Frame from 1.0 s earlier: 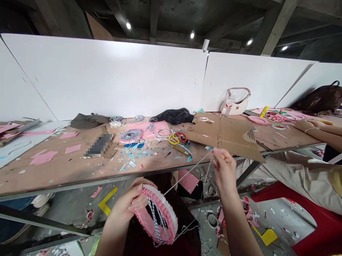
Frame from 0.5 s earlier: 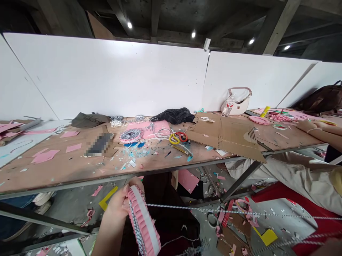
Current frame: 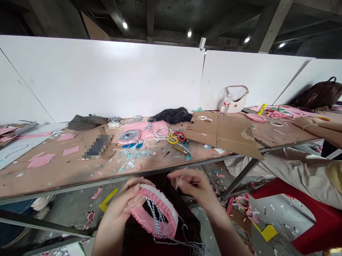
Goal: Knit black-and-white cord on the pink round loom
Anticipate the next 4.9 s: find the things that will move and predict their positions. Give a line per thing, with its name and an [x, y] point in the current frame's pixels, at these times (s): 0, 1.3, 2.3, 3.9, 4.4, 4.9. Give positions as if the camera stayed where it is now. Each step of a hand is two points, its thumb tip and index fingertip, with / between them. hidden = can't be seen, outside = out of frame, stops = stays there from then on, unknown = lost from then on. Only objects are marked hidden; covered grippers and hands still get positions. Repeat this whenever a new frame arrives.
pink round loom: [153, 212] [158, 196] [139, 176] hidden hidden hidden
black-and-white cord: [163, 225] [176, 212] [179, 199] [159, 194] [148, 199] [118, 212]
left hand: [140, 186]/[141, 191] [150, 177]/[153, 181] [126, 166]/[125, 181] unknown
right hand: [181, 182]/[178, 186] [266, 175]/[274, 170] [189, 173]/[188, 178] [324, 154]/[316, 152] unknown

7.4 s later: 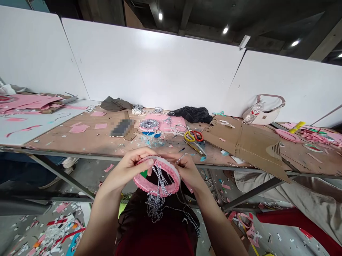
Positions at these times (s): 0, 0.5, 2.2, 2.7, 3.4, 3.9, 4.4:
pink round loom: [157, 176] [159, 185] [102, 136] [122, 153] [154, 180] [160, 189] [158, 204]
black-and-white cord: [158, 197] [163, 196] [203, 163] [160, 175] [160, 185] [165, 196] [157, 214]
left hand: [155, 161]/[158, 162] [157, 171]/[166, 161] [104, 127]/[95, 119] unknown
right hand: [165, 163]/[159, 164] [174, 147]/[172, 150] [235, 157]/[236, 161] [247, 152]/[246, 158] [163, 168]/[155, 172] [184, 148]/[182, 151] [218, 147]/[214, 147]

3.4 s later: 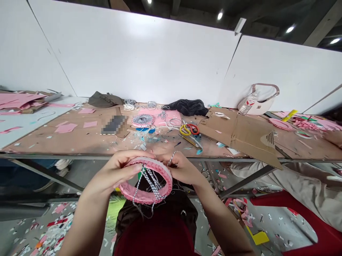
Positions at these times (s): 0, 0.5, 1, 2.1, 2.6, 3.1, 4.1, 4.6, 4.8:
pink round loom: [145, 181] [152, 190] [150, 206] [153, 202] [154, 201] [152, 200] [153, 201] [151, 201] [151, 199]
black-and-white cord: [153, 185] [160, 194] [154, 213] [158, 209] [158, 208] [156, 207] [158, 205] [165, 198] [164, 200]
left hand: [145, 168]/[151, 161] [151, 180]/[160, 167] [137, 196]/[153, 180] [144, 191]/[156, 175] [147, 190]/[158, 175] [146, 190]/[157, 175] [149, 190]/[160, 175] [150, 190]/[161, 176] [148, 187]/[158, 173]
right hand: [156, 166]/[148, 171] [178, 143]/[176, 147] [214, 141]/[210, 141] [217, 149]/[214, 152] [161, 180]/[159, 189] [160, 183]/[165, 198] [158, 185]/[157, 191] [246, 149]/[246, 155] [242, 166]/[246, 170]

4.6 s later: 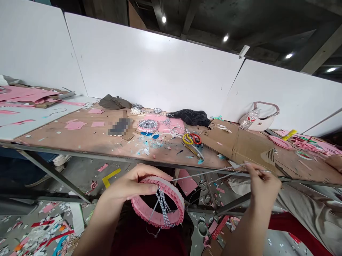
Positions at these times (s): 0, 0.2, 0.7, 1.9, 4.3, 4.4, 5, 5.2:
pink round loom: [158, 202] [158, 200] [163, 192] [156, 162] [139, 215] [143, 213] [165, 204] [162, 209]
black-and-white cord: [164, 205] [163, 207] [169, 195] [174, 174] [152, 180] [153, 183] [160, 210] [151, 212]
left hand: [158, 191]/[168, 180] [157, 188]/[166, 176] [167, 177]/[174, 169] [150, 145]/[156, 142] [124, 182]/[139, 177] unknown
right hand: [247, 163]/[247, 169] [242, 180]/[246, 184] [172, 172]/[168, 173] [187, 181]/[201, 195] [256, 170]/[255, 171] unknown

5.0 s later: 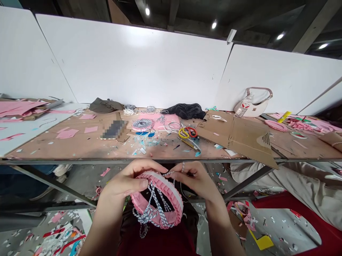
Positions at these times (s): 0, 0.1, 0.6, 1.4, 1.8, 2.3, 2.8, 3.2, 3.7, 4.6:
pink round loom: [157, 200] [154, 205] [157, 197] [154, 169] [142, 162] [149, 178] [158, 197] [156, 202] [160, 173] [163, 186]
black-and-white cord: [155, 206] [150, 208] [160, 198] [174, 170] [174, 181] [162, 195] [159, 204] [154, 203] [167, 170] [166, 189]
left hand: [148, 186]/[163, 171] [141, 189]/[156, 177] [153, 182]/[161, 171] [153, 158]/[152, 148] [124, 143]/[130, 151] unknown
right hand: [170, 174]/[166, 178] [190, 155]/[188, 158] [243, 161]/[247, 166] [192, 176]/[191, 180] [247, 180]/[245, 185] [183, 162]/[183, 171] [191, 151]/[189, 158] [226, 145]/[226, 147] [173, 174]/[172, 176] [173, 166]/[177, 175]

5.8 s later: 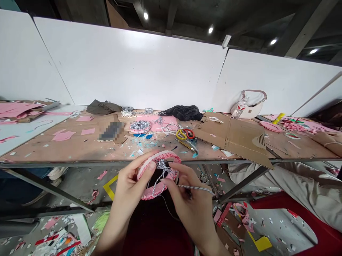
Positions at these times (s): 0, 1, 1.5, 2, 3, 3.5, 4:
pink round loom: [158, 174] [153, 170] [147, 168] [162, 191] [154, 218] [154, 190] [147, 174]
black-and-white cord: [163, 171] [165, 172] [173, 163] [172, 195] [158, 211] [164, 188] [157, 170]
left hand: [157, 162]/[158, 153] [150, 161]/[149, 150] [132, 154]/[134, 146] [157, 168]/[165, 163] [144, 181]/[148, 180] [146, 162]/[150, 163] [134, 150]/[128, 169]
right hand: [167, 180]/[167, 171] [168, 174]/[166, 175] [232, 159]/[228, 160] [163, 173]/[165, 176] [250, 164]/[249, 166] [212, 174]/[214, 177] [202, 182]/[196, 181]

